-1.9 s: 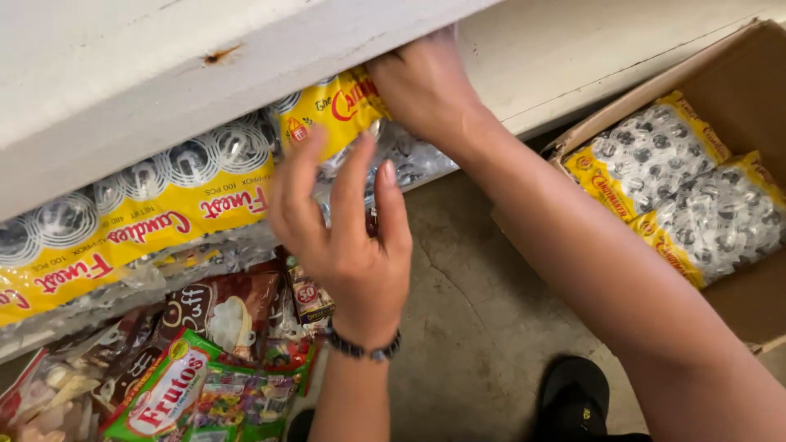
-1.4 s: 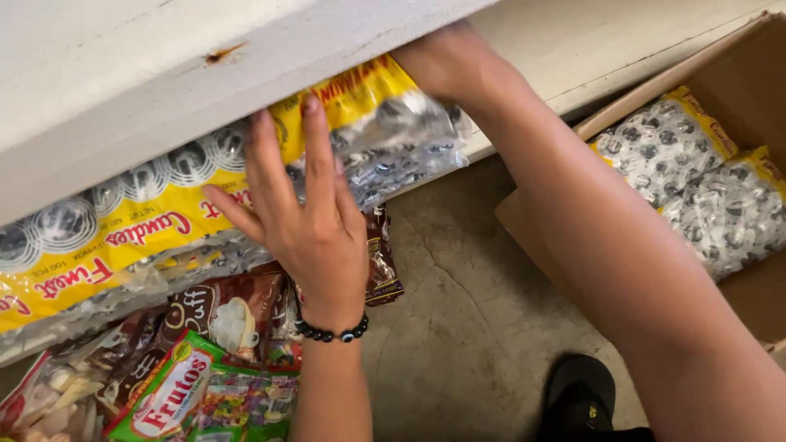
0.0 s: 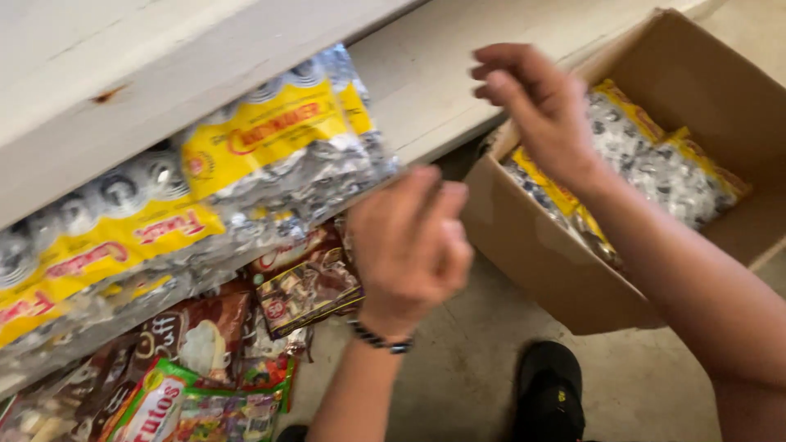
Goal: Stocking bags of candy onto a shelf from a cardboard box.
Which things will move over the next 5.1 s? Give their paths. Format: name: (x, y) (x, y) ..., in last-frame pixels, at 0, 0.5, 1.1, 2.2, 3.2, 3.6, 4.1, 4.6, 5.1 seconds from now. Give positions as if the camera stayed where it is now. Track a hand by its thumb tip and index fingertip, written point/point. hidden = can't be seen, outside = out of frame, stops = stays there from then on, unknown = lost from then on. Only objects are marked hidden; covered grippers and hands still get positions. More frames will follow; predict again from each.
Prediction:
yellow and clear candy bag: (610, 133) (610, 133) (610, 133) (598, 119) (526, 111) (424, 77) (391, 67) (386, 55) (413, 61)
left hand: (440, 222)/(441, 184) (582, 185)/(579, 175) (522, 183)/(520, 191) (533, 169)/(530, 178) (478, 117)/(496, 93) (387, 62)/(366, 70) (419, 97)/(387, 75) (436, 118)/(394, 73) (548, 123)/(549, 112)
right hand: (496, 77)/(481, 55) (591, 158)/(589, 145) (540, 168)/(554, 155) (553, 161)/(561, 151) (624, 67)/(588, 60) (435, 44)/(428, 12) (415, 88)/(419, 42) (410, 75)/(402, 34) (553, 84)/(554, 79)

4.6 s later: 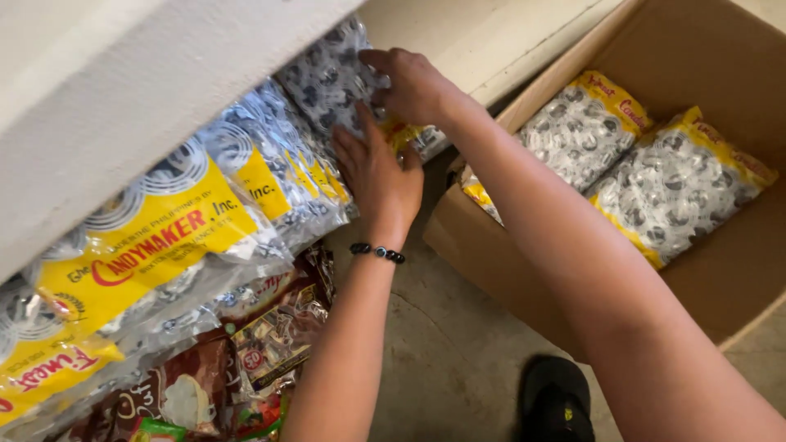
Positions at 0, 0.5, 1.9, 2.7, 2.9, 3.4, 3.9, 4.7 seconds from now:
yellow and clear candy bag: (344, 86) (373, 99) (373, 99) hidden hidden hidden hidden hidden
yellow and clear candy bag: (483, 196) (483, 196) (563, 124) (342, 84) (329, 85) (374, 87) (347, 67) (347, 67)
left hand: (412, 147)/(357, 104) (542, 152)/(543, 137) (572, 206)/(503, 133) (359, 144)/(355, 137) (347, 142)/(344, 135) (365, 150)/(367, 141) (423, 171)/(413, 141) (600, 222)/(557, 182)
right hand: (379, 97)/(364, 51) (546, 97)/(546, 90) (586, 85)/(545, 73) (353, 69)/(360, 26) (337, 63)/(335, 35) (285, 80)/(269, 49) (480, 18)/(483, 14) (591, 158)/(591, 152)

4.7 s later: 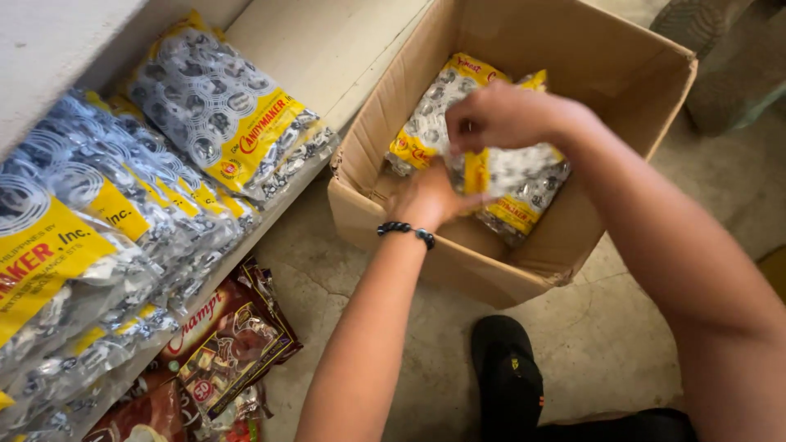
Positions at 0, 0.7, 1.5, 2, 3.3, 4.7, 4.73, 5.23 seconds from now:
yellow and clear candy bag: (516, 160) (446, 104) (188, 118) (163, 117) (171, 93) (199, 88) stops
yellow and clear candy bag: (440, 110) (440, 110) (440, 110) (440, 110) (440, 110) (472, 66) (471, 60) (395, 124)
left hand: (484, 204)/(445, 175) (465, 162)/(434, 109) (238, 179)/(234, 164) (208, 193)/(237, 168) (278, 129)/(284, 122) (388, 99)/(400, 136) (387, 98)/(411, 134) (337, 127)/(379, 93)
right hand: (457, 150)/(458, 144) (478, 83)/(435, 143) (205, 29)/(203, 46) (162, 76)/(165, 60) (271, 102)/(283, 82) (509, 41)/(516, 33) (509, 37)/(516, 28) (461, 43)/(453, 39)

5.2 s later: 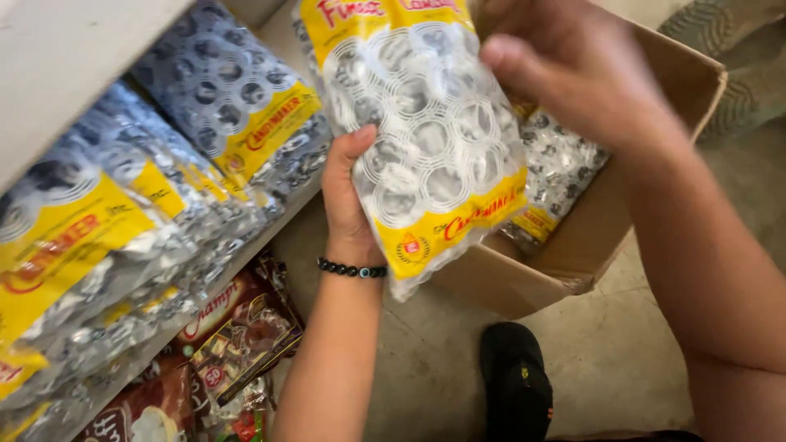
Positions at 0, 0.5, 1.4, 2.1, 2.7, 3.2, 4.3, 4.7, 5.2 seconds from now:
yellow and clear candy bag: (418, 129) (320, 116) (213, 82) (213, 82) (213, 82) (213, 82) hidden hidden hidden
yellow and clear candy bag: (555, 172) (555, 172) (555, 172) (555, 172) (477, 127) (428, 125) (217, 83) (211, 98) (205, 75)
left hand: (363, 130)/(405, 98) (249, 101)/(209, 81) (330, 125)/(286, 80) (478, 198)/(470, 196) (485, 142)/(478, 132) (305, 105)/(363, 78) (198, 126)/(214, 117) (193, 146)/(217, 127) (403, 125)/(406, 113)
right hand: (492, 54)/(483, 48) (315, 98)/(302, 76) (335, 41)/(342, 48) (481, 176)/(480, 174) (499, 66)/(489, 72) (485, 121)/(436, 71) unknown

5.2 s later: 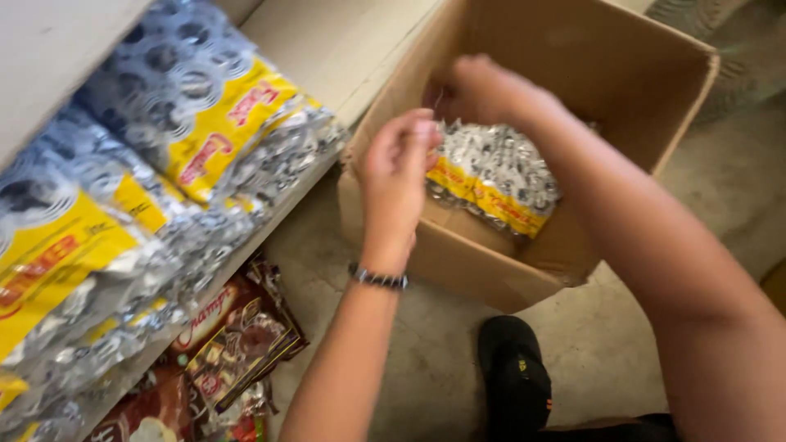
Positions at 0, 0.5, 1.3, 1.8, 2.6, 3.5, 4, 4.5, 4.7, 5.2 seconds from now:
yellow and clear candy bag: (464, 153) (464, 153) (456, 138) (462, 135) (429, 86) (141, 92) (141, 116) (170, 88) stops
left hand: (404, 137)/(405, 123) (425, 163)/(424, 171) (424, 137)/(425, 130) (485, 172)/(477, 166) (417, 113)/(383, 74) (222, 165)/(111, 103) (174, 170)/(84, 109) (270, 166)/(203, 106) (432, 188)/(421, 161) (435, 218)/(429, 207)
right hand: (438, 113)/(433, 105) (456, 180)/(462, 177) (462, 80)/(481, 138) (457, 112)/(450, 131) (509, 15)/(455, 20) unknown

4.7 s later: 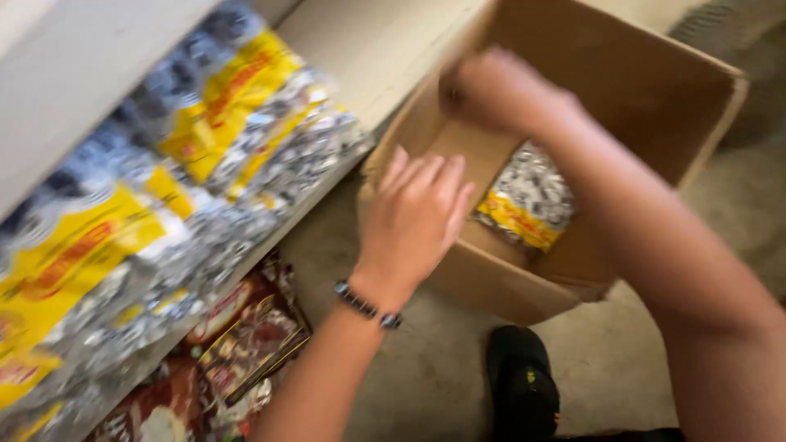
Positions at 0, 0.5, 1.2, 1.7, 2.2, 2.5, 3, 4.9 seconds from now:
yellow and clear candy bag: (528, 196) (528, 196) (482, 154) (479, 117) (438, 121) (373, 127) (318, 121) (156, 80)
left hand: (467, 186)/(458, 159) (459, 219)/(452, 208) (483, 168)/(466, 142) (496, 154)/(486, 140) (335, 196)/(382, 139) (370, 151)/(335, 117) (294, 130)/(269, 97) (195, 131)/(133, 78)
right hand: (451, 109)/(459, 109) (477, 202)/(477, 197) (483, 118)/(480, 113) (532, 108)/(482, 166) (491, 60)/(457, 44) (422, 86)/(397, 55) (406, 89)/(366, 58) unknown

